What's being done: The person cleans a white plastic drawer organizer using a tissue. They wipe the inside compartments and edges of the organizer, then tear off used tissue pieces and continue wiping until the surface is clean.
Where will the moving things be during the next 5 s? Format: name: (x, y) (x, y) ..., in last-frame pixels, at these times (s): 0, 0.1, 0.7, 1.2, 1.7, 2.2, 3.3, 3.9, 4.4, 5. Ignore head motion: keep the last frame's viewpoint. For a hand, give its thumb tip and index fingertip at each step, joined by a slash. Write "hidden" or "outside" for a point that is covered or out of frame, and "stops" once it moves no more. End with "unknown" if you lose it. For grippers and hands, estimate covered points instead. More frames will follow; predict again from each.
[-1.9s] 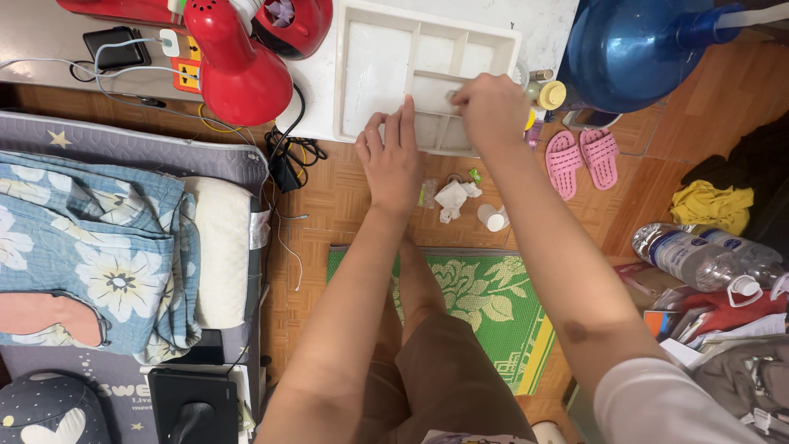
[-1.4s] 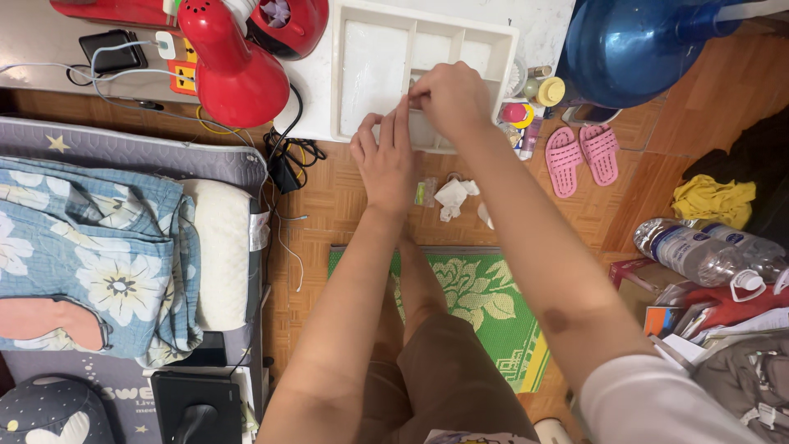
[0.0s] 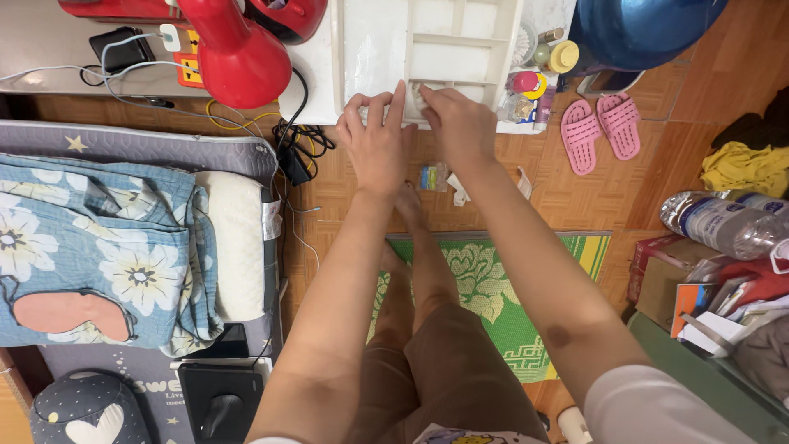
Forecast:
small dirty tissue wad: (419, 94) (417, 93) (426, 92) (419, 94) (417, 90) (415, 92) hidden (411, 85) (416, 95) (441, 103)
right hand: (426, 109)/(421, 91) (424, 105)/(420, 89) (444, 109)/(427, 99) (428, 111)/(429, 87) (427, 103)/(416, 86) (434, 102)/(419, 84) (435, 116)/(407, 114) (430, 103)/(417, 85) (433, 109)/(419, 93) (448, 113)/(446, 96)

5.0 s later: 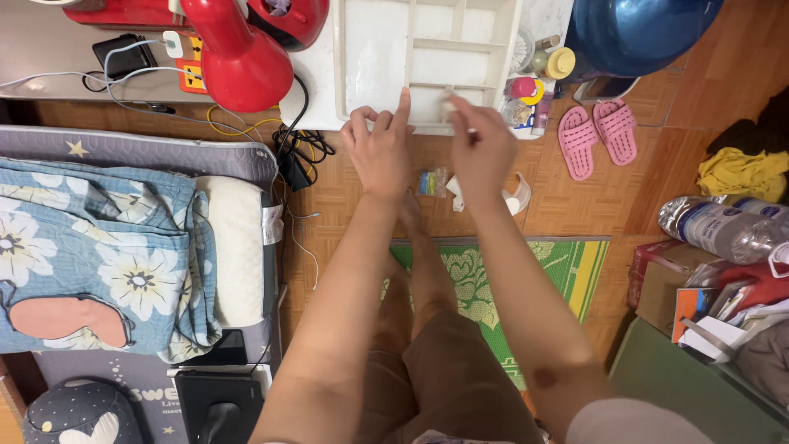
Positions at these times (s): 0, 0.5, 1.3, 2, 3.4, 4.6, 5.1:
small dirty tissue wad: (448, 107) (478, 102) (462, 121) (476, 114) (486, 119) (514, 213) (519, 188)
left hand: (408, 128)/(404, 91) (408, 130)/(403, 93) (408, 129)/(405, 94) (409, 131)/(403, 97) (408, 132)/(403, 99) (461, 229)/(460, 213) (464, 220)/(466, 206)
right hand: (455, 117)/(452, 100) (472, 110)/(471, 97) (482, 123)/(457, 120) (454, 122)/(454, 103) (475, 118)/(469, 109) (479, 213)/(479, 215) (496, 207)/(523, 196)

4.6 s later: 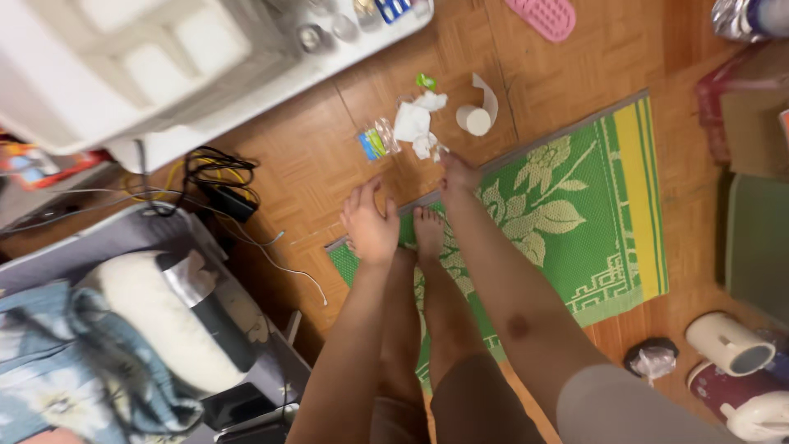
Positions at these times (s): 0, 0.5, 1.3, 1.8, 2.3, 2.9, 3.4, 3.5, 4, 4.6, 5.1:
small dirty tissue wad: (438, 150) (427, 115) (427, 115) (427, 115) (427, 115) (427, 115) (427, 115) (427, 115) (427, 115) (427, 115) hidden
white toilet paper roll: (473, 120) (473, 120) (478, 130) (454, 149) (454, 149) (445, 185) (447, 191) (449, 191) (448, 177) (450, 134) (440, 151)
white tissue sheet: hidden hidden hidden hidden hidden (485, 154) (480, 158) (479, 162) (521, 114) (507, 111) (402, 202)
left hand: (389, 198)/(378, 180) (411, 177)/(404, 159) (427, 160)/(422, 143) (428, 159)/(422, 143) (448, 156)/(433, 134) (458, 188)/(450, 161) (460, 199)/(459, 177) (461, 200)/(458, 182) (444, 198)/(455, 173) (454, 152)/(472, 127) (389, 204)/(383, 197)
right hand: (441, 154)/(444, 155) (466, 133)/(491, 104) (455, 160)/(441, 126) (458, 157)/(467, 133) (461, 161)/(469, 132) (515, 126)/(487, 110) (495, 136)/(480, 129) (498, 136)/(485, 131) (550, 101)/(539, 89) (520, 121)/(505, 109) (398, 220)/(394, 197)

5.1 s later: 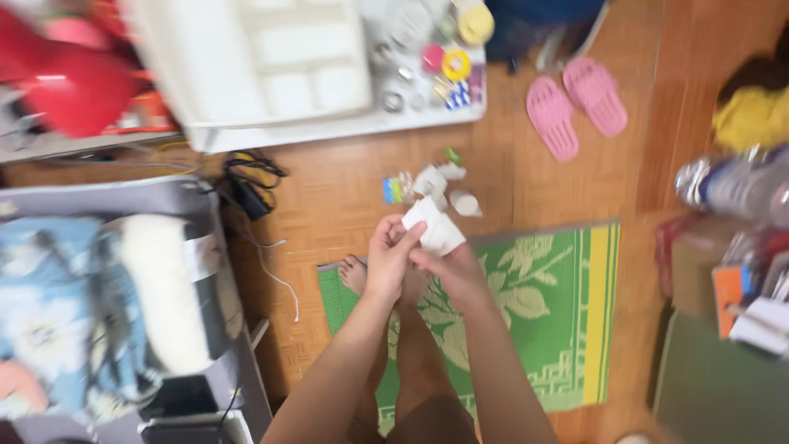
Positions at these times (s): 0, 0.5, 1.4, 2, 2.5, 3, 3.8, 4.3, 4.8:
white tissue sheet: (433, 228) (254, 84) (197, 37) (220, 111) (242, 104) (219, 116) (240, 94) (244, 86) outside
left hand: (420, 226)/(414, 219) (251, 192)/(229, 169) (208, 134)/(164, 90) (214, 130)/(170, 85) (218, 136)/(178, 96) (219, 138)/(180, 98) (225, 138)/(191, 104) stops
right hand: (427, 242)/(425, 222) (267, 95)/(227, 61) (214, 57)/(193, 43) (235, 114)/(216, 119) (259, 105)/(246, 118) (232, 104)/(211, 113) (274, 115)/(277, 116) (274, 99)/(279, 97) (253, 22)/(256, 18)

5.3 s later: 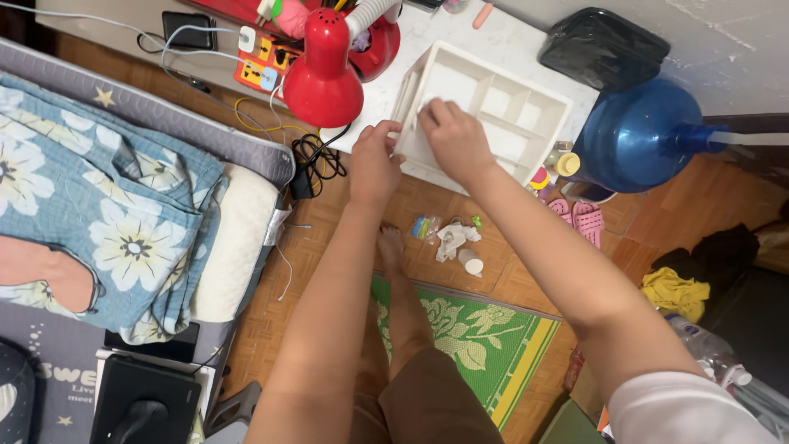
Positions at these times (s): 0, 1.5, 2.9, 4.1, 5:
white tissue sheet: (428, 106) (444, 135) (477, 102) (473, 117) (483, 106)
left hand: (401, 160)/(400, 130) (402, 163)/(402, 135) (419, 181)/(479, 75) stops
right hand: (433, 129)/(425, 115) (448, 136)/(448, 146) (483, 119)/(478, 121) (489, 124)/(468, 123) (492, 118)/(490, 122)

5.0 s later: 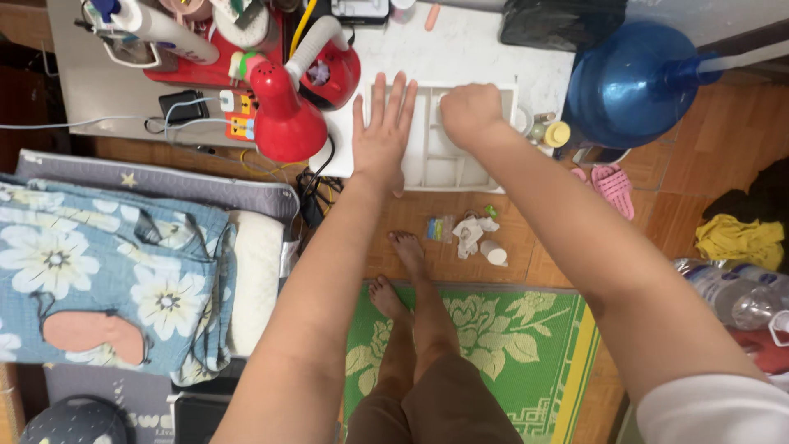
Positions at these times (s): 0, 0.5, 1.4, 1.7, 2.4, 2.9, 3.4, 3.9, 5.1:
white tissue sheet: (441, 101) (468, 104) (477, 107) (474, 121) (486, 102) (485, 104) (483, 113) (521, 88) (460, 106)
left hand: (391, 189)/(410, 80) (389, 187)/(408, 82) (385, 161)/(413, 80) (385, 160)/(412, 77) (390, 181)/(413, 79) (396, 188)/(414, 80) (394, 186)/(414, 80) (394, 183)/(416, 76) (395, 179)/(417, 74)
right hand: (453, 110)/(454, 114) (480, 120)/(474, 108) (490, 128)/(478, 123) (491, 133)/(485, 137) (496, 139)/(475, 108) (489, 132)/(486, 100) (493, 148)/(488, 133) (536, 118)/(520, 87) (482, 117)/(469, 110)

